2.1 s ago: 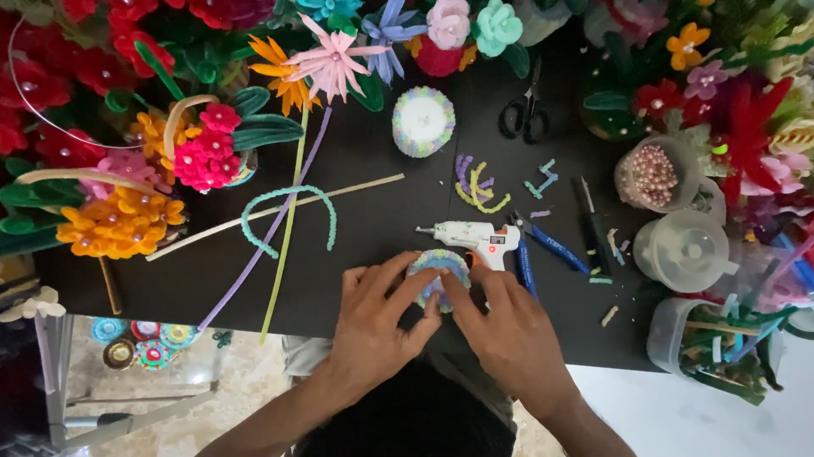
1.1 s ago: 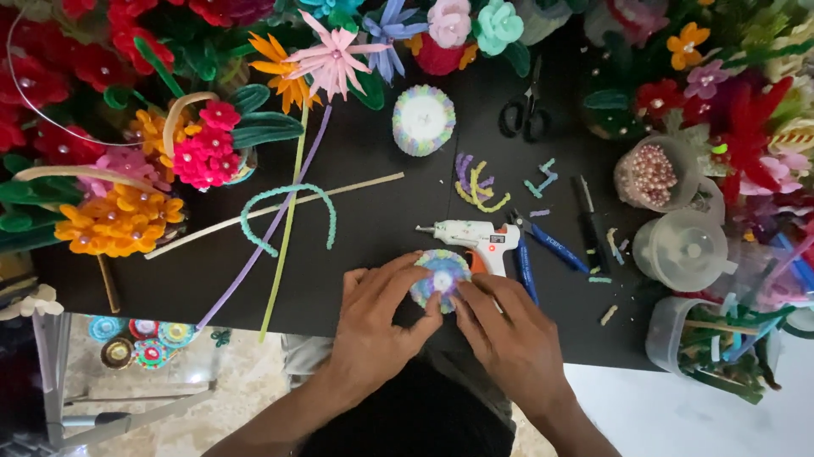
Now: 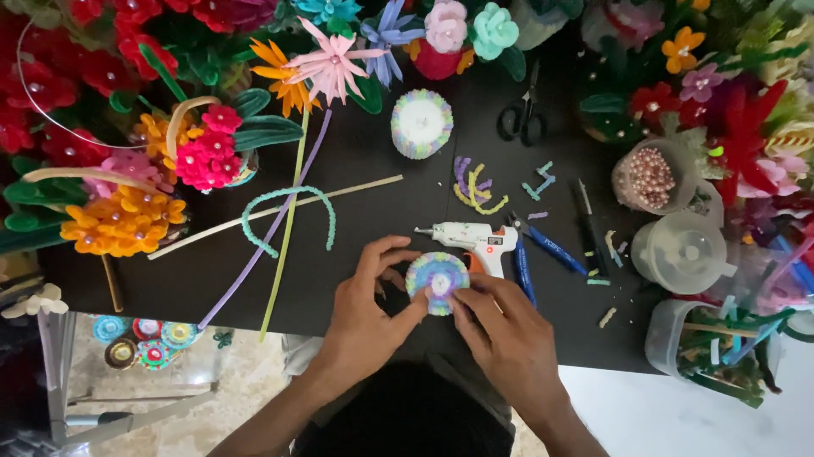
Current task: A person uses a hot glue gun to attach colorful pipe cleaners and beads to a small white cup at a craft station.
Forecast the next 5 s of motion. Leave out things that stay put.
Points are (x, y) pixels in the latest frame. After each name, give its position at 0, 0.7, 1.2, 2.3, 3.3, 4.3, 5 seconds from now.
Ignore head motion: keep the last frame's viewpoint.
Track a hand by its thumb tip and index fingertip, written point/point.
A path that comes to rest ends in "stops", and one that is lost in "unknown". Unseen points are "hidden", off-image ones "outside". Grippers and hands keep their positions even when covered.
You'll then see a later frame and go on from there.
pipe-cleaner-wrapped cup with blue base: (438, 282) (437, 282) (438, 282) (506, 101) (510, 70) stops
white hot glue gun: (478, 240) (478, 240) (478, 240) (478, 240) (478, 240) (478, 240) (481, 257)
left hand: (427, 295)/(410, 243) (434, 300)/(415, 243) (433, 299)/(415, 245) (400, 260)/(405, 301) (430, 236)/(453, 264) (467, 322)/(469, 346) (455, 320)/(435, 346)
right hand: (452, 308)/(457, 294) (447, 319)/(451, 281) (445, 319)/(450, 283) (492, 119)/(537, 63) (504, 167)/(516, 147) (474, 345)/(469, 324) (482, 300)/(495, 294)

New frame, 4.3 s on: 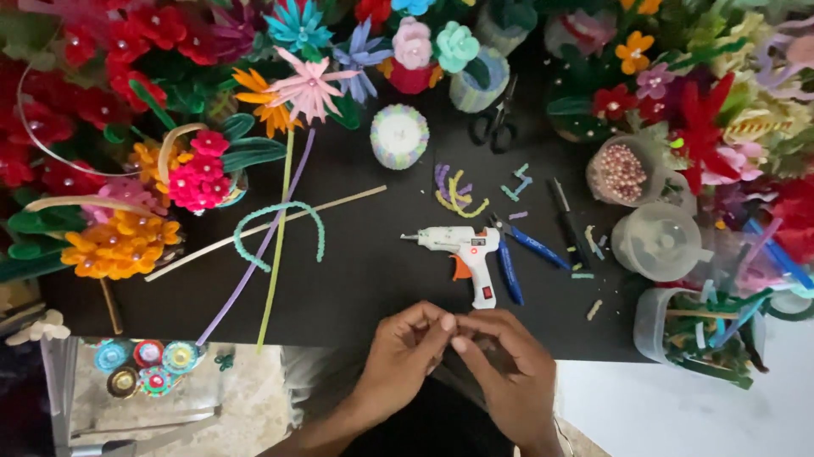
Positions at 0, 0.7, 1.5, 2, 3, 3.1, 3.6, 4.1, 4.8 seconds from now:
white hot glue gun: (467, 245) (465, 256) (483, 281) (511, 300) (508, 294) (503, 294) (510, 292) (527, 296) (582, 302)
black soldering iron: (568, 226) (568, 226) (571, 222) (578, 252) (585, 271) (579, 249) (551, 211) (544, 216) (544, 216)
left hand: (451, 317)/(456, 340) (441, 316)/(423, 344) (475, 303)/(468, 329) (498, 319)/(497, 330) (497, 321)/(494, 334) (492, 324)/(490, 335) (520, 351)/(527, 321) (520, 350)/(517, 338) (435, 172)/(364, 113)
right hand: (458, 338)/(453, 318) (469, 298)/(481, 292) (569, 237)/(592, 221) (576, 277)/(586, 251) (584, 278)/(599, 267) (579, 253)/(594, 241) (564, 236)/(575, 208) (504, 317)/(501, 281) (569, 314)/(537, 310)

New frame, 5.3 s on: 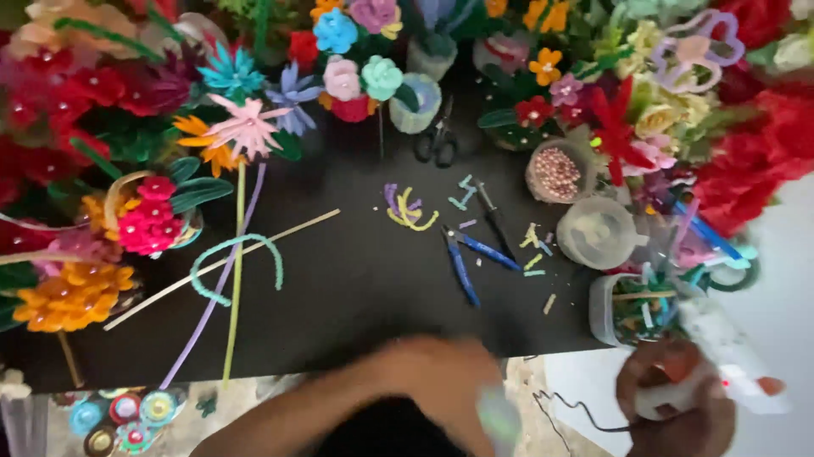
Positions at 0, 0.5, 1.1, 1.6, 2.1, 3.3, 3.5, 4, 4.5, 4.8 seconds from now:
pipe-cleaner-wrapped cup with white base: (499, 419) (406, 259) (383, 237) stops
white hot glue gun: (728, 355) (551, 319) (430, 281) (421, 281) (427, 279) (424, 279) (428, 279) (430, 279) stops
left hand: outside/(508, 408) (415, 295)/(420, 226) (389, 256)/(388, 207) stops
right hand: (703, 377)/(681, 345) (535, 338)/(518, 329) (417, 299)/(425, 300) (409, 301)/(415, 290) (412, 300)/(425, 291) (411, 301)/(422, 294) (413, 302)/(424, 291) (415, 304)/(426, 286) (421, 306)/(430, 292) (423, 305)/(433, 290)

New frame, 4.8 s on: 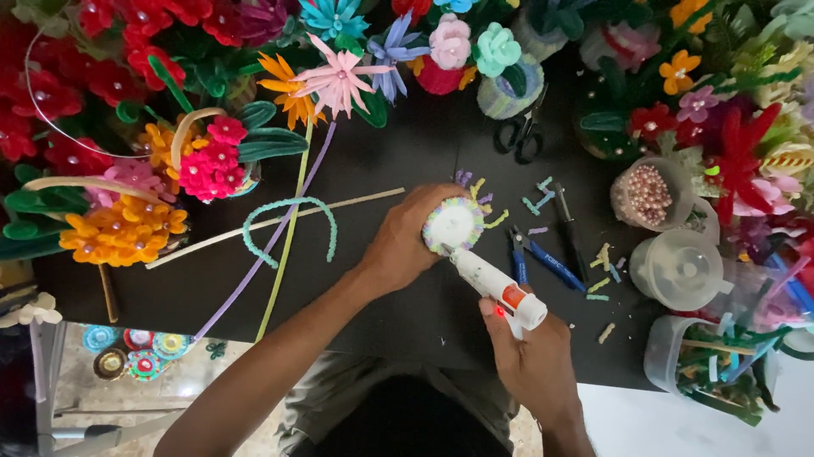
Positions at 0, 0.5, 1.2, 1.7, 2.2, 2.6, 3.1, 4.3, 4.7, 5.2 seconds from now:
white hot glue gun: (501, 288) (509, 288) (517, 285) (522, 281) (518, 283) (522, 277) (527, 271) (503, 280) (495, 278) (496, 271)
right hand: (486, 311)/(494, 296) (493, 313)/(504, 294) (502, 311)/(515, 289) (506, 307)/(516, 293) (502, 310)/(512, 302) (505, 304)/(515, 291) (507, 297)/(515, 294) (487, 304)/(494, 299) (480, 303)/(491, 292) (481, 296)/(494, 284)

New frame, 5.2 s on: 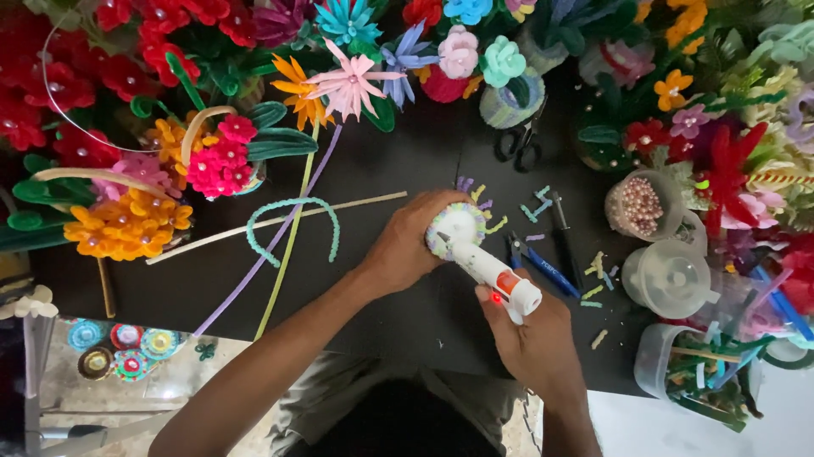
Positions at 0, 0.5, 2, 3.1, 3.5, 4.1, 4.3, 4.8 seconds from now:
white hot glue gun: (496, 275) (495, 273) (513, 257) (528, 261) (522, 260) (526, 263) (529, 264) (529, 268)
right hand: (482, 299)/(494, 288) (479, 297)/(497, 266) (493, 279)/(500, 285) (511, 284)/(516, 295) (505, 284)/(515, 268) (509, 288)/(518, 282) (511, 290)/(518, 291) (513, 292)/(521, 304)

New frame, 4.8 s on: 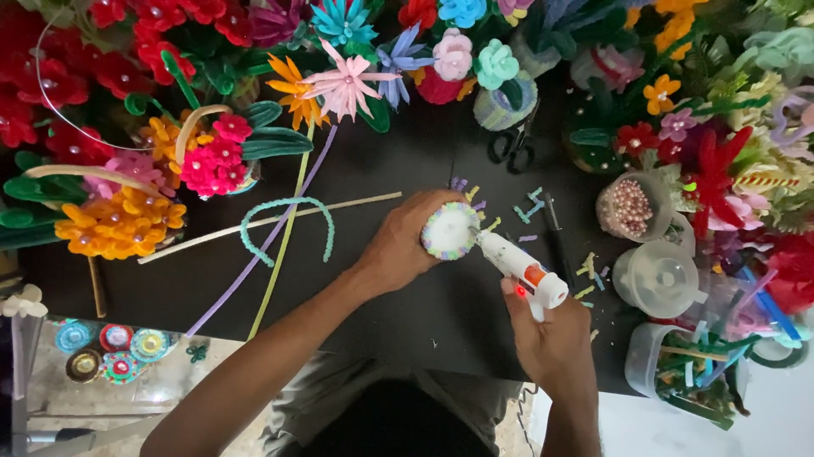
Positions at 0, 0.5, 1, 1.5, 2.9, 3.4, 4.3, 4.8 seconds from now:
pipe-cleaner-wrapped cup with white base: (450, 231) (450, 231) (435, 225) (421, 248) (408, 241) (415, 249) stops
white hot glue gun: (523, 268) (553, 277) (571, 292) (574, 314) (551, 315) (563, 301) stops
left hand: (454, 256)/(465, 201) (467, 264)/(463, 201) (461, 259)/(441, 201) (446, 283)/(429, 223) (437, 267)/(410, 210) (444, 280)/(420, 221) (264, 232)/(274, 224) (259, 226)/(249, 219)
right hand: (507, 291)/(515, 303) (540, 285)/(519, 324) (566, 295)/(536, 324) (571, 314)/(542, 338) (545, 318)/(531, 353) (554, 327)/(572, 341) (584, 329)/(603, 326) (572, 315)/(585, 308)

